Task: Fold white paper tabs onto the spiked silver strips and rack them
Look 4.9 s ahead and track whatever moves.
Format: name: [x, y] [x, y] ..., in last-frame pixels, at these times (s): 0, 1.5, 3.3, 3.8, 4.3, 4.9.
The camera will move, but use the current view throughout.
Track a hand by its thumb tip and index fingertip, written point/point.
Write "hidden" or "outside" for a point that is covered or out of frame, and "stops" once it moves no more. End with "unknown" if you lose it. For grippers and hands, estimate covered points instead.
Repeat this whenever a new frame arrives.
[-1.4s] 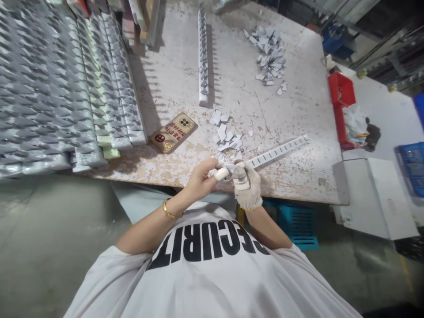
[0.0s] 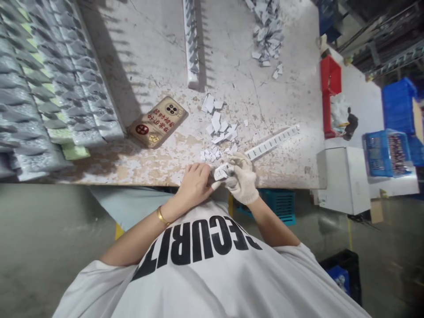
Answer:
white slotted strip: [255, 153] [266, 151] stops
small white tab: hidden [243, 155] [244, 159] [240, 157] [237, 162] [236, 166]
left hand: [217, 181]/[210, 178] [242, 162]/[217, 170] [248, 162]/[230, 165] [244, 163]/[231, 158] [240, 169]/[231, 160] [232, 174]/[222, 160]

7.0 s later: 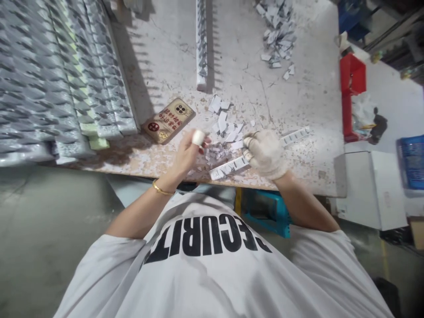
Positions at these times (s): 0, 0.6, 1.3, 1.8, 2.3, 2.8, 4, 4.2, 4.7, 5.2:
small white tab: hidden [237, 152] [239, 139] [243, 141] [247, 143] [242, 148] [246, 155] [242, 160] [235, 164] [233, 165]
left hand: [207, 132]/[208, 140] [239, 157]/[224, 161] [234, 143]/[217, 153] [227, 139]/[223, 138] [248, 149]/[225, 153] [249, 152]/[230, 159] [245, 160]/[235, 157] [233, 162]/[227, 155] [217, 176]/[219, 174] [215, 175]/[216, 172]
right hand: [246, 147]/[242, 145] [237, 144]/[236, 150] unknown

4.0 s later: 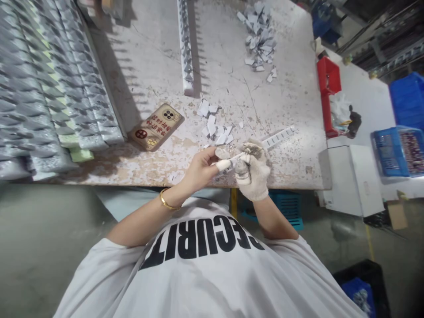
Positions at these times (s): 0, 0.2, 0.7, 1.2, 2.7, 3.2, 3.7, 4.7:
white slotted strip: [252, 151] [252, 151] [247, 150] [246, 150] [246, 155] [246, 155] [246, 155] [243, 156]
small white tab: [235, 158] [233, 163] [227, 167] [224, 168] hidden hidden hidden hidden
small white tab: hidden hidden hidden hidden [231, 149] [238, 148] [242, 152] [229, 164]
left hand: [235, 164]/[225, 161] [223, 167]/[218, 159] [210, 181]/[211, 178] [208, 180]/[209, 177] [238, 155]/[224, 157] [234, 153]/[218, 165] [240, 156]/[217, 165] [204, 181]/[208, 175]
right hand: [238, 164]/[237, 162] [238, 164]/[237, 165] [231, 166]/[230, 165] [227, 166]/[229, 167] [232, 141]/[233, 150] unknown

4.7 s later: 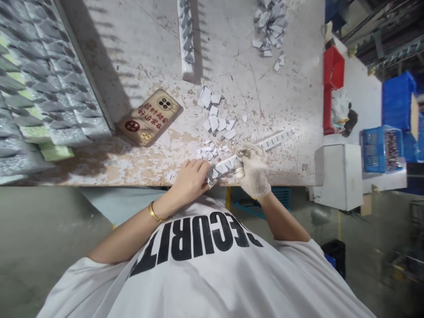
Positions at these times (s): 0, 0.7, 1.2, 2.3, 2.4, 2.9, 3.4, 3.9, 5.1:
left hand: [204, 180]/[208, 173] [205, 181]/[209, 172] [203, 179]/[209, 173] [204, 180]/[208, 174] [205, 180]/[208, 174] [205, 179]/[207, 174] [211, 187]/[202, 176] [224, 149]/[217, 145] [252, 143]/[225, 152]
right hand: [237, 161]/[234, 161] [236, 162]/[234, 162] [234, 161]/[234, 164] [230, 163]/[232, 165] [231, 162]/[235, 165] [234, 161]/[231, 162] [229, 139]/[228, 135] unknown

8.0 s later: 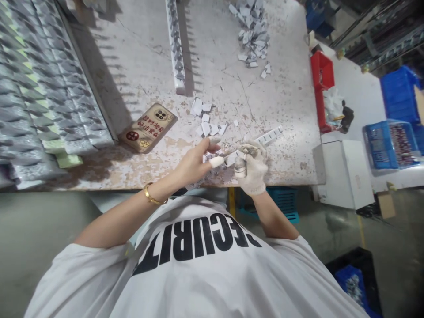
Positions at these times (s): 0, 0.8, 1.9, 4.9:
small white tab: [231, 159] [223, 165] hidden hidden
small white tab: hidden hidden [241, 139] [235, 159]
left hand: [223, 161]/[217, 154] [210, 177]/[199, 179] [235, 143]/[231, 140] [235, 161]/[211, 166]
right hand: [237, 159]/[235, 157] [224, 162]/[224, 163] [243, 134]/[238, 135] unknown

